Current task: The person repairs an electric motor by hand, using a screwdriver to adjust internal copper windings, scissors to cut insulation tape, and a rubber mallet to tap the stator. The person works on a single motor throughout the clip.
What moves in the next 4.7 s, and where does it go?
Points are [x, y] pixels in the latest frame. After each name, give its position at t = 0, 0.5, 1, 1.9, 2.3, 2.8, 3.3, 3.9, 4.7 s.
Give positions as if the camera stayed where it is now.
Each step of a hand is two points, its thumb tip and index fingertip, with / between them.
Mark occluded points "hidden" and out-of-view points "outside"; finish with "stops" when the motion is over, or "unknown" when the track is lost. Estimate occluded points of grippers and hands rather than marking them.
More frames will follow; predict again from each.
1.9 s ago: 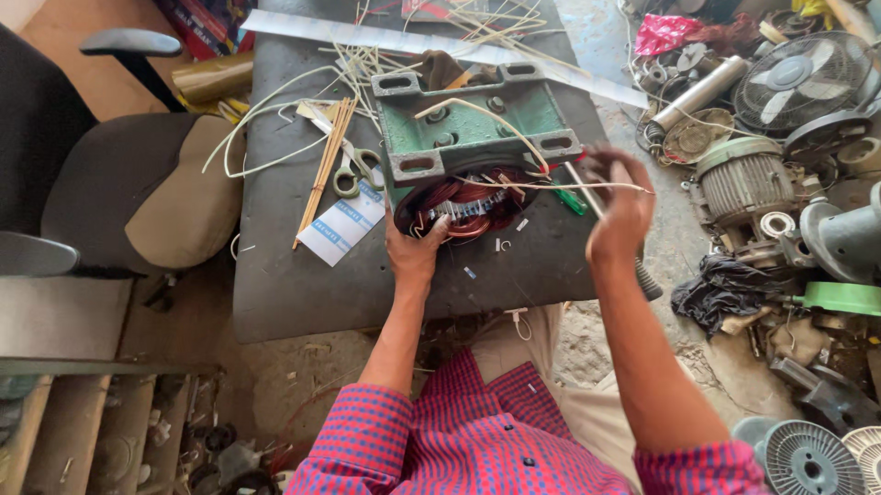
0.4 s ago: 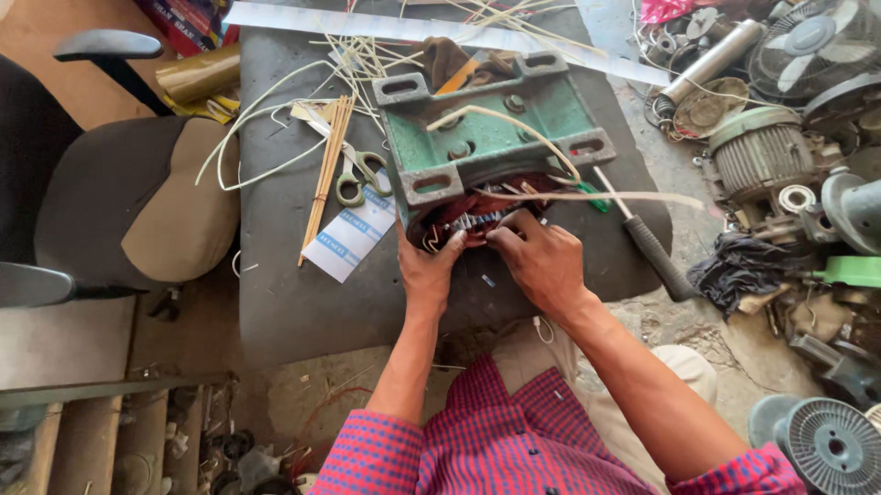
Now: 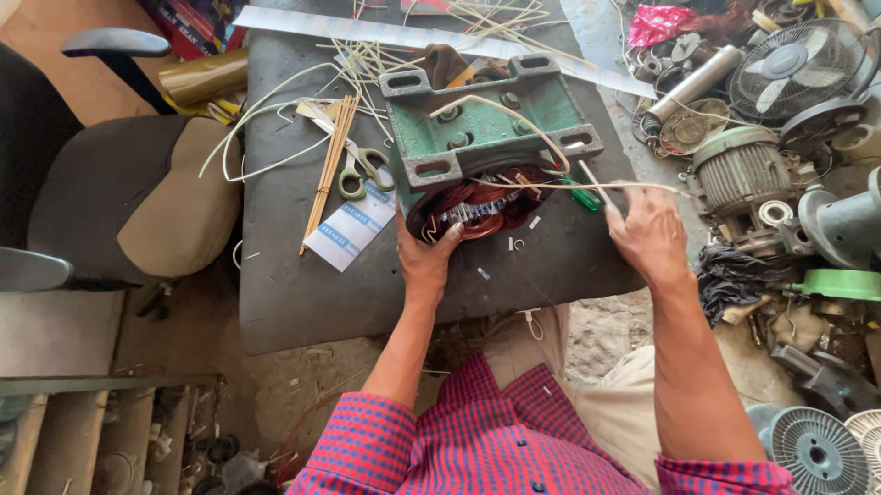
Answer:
green electric motor stator with copper windings: [482, 148] [484, 146] [489, 144] [493, 137] [494, 140] [495, 138] [496, 131] stops
mallet with red and white head and black grip: [614, 212] [629, 216] [742, 218] [537, 263] [543, 264] [528, 282] [535, 284] [522, 272] [525, 281]
right hand: [610, 203]/[620, 183] [620, 231]/[638, 216] [720, 225]/[732, 218] [541, 292]/[531, 250] [543, 295]/[535, 251] [531, 304]/[536, 261] [533, 304]/[530, 263] [515, 296]/[525, 247] [516, 302]/[525, 257]

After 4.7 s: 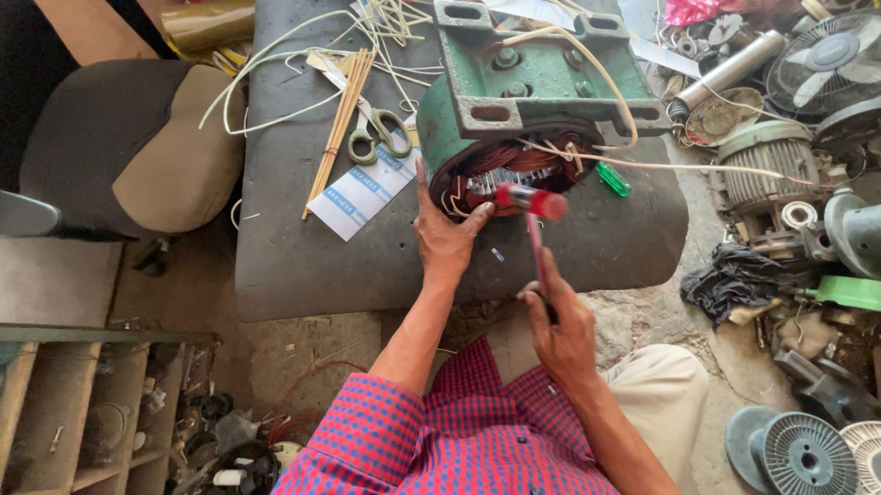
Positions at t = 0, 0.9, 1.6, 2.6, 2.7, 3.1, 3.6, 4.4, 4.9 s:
green electric motor stator with copper windings: [530, 110] [520, 118] [525, 118] [511, 124] [511, 125] [517, 123] [506, 115] [484, 112] [480, 111]
mallet with red and white head and black grip: [541, 272] [550, 273] [552, 258] [657, 270] stops
left hand: [490, 203]/[416, 155] [485, 204]/[425, 161] [485, 205]/[425, 158] [484, 208]/[403, 163] [486, 209]/[399, 165] [479, 208]/[402, 162] [480, 210]/[405, 163] [384, 99]/[420, 104] [390, 106]/[414, 109]
right hand: [529, 293]/[544, 247] [543, 300]/[547, 258] [550, 291]/[546, 245] [647, 303]/[655, 263] [642, 283]/[649, 247] [499, 206]/[499, 173] [476, 177]/[483, 170] [478, 189]/[478, 180] [472, 196]/[479, 185]

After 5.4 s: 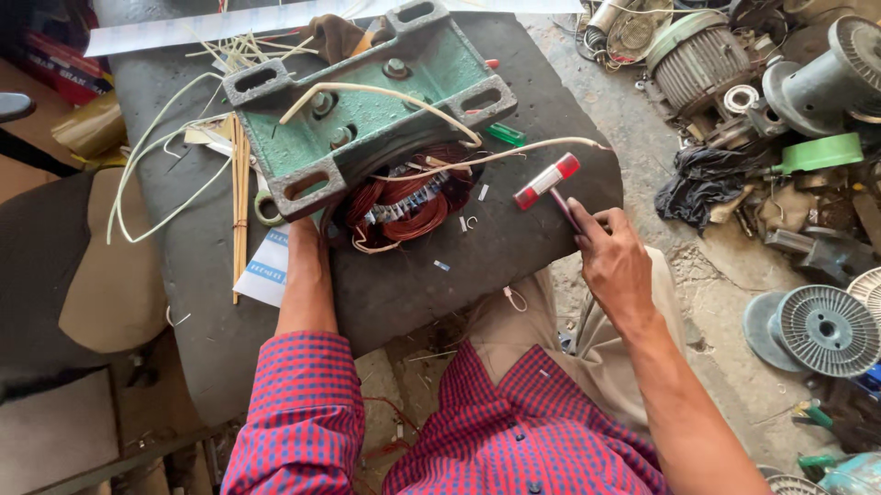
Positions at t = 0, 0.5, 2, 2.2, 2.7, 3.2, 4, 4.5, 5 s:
green electric motor stator with copper windings: [374, 127] [385, 126] [388, 126] [384, 121] [379, 122] [390, 128] [399, 120] [410, 121] [408, 120]
mallet with red and white head and black grip: [578, 231] [553, 152] stops
left hand: [295, 151]/[322, 141] [294, 162]/[320, 149] [312, 156]/[324, 141] [302, 156]/[315, 140] [297, 165]/[318, 153] [276, 157]/[309, 138] [285, 150]/[326, 132] stops
right hand: [577, 237]/[574, 199] [545, 148]/[541, 121] [405, 242]/[382, 218] [415, 251]/[385, 220] [509, 249]/[495, 225] [472, 249]/[459, 235] [427, 224]/[432, 208] [407, 252]/[406, 234] [418, 251]/[427, 244]

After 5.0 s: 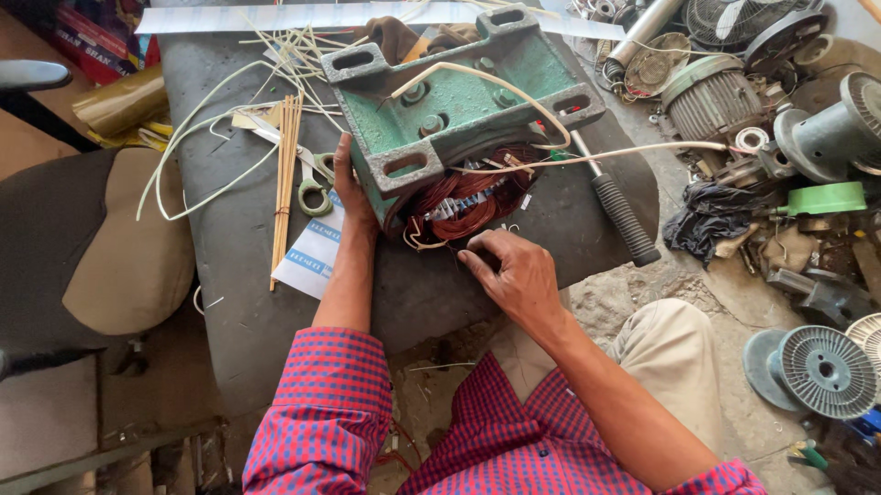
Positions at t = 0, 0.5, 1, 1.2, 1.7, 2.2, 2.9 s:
green electric motor stator with copper windings: [458, 127] [462, 123] [461, 127] [465, 127] [459, 126] [439, 134] [443, 141]
right hand: [464, 255]/[474, 249] [471, 243]/[472, 222] [478, 236]/[466, 224] [471, 237]/[469, 230] [510, 253]/[508, 238] [633, 274]/[628, 258] [548, 248]/[571, 189]

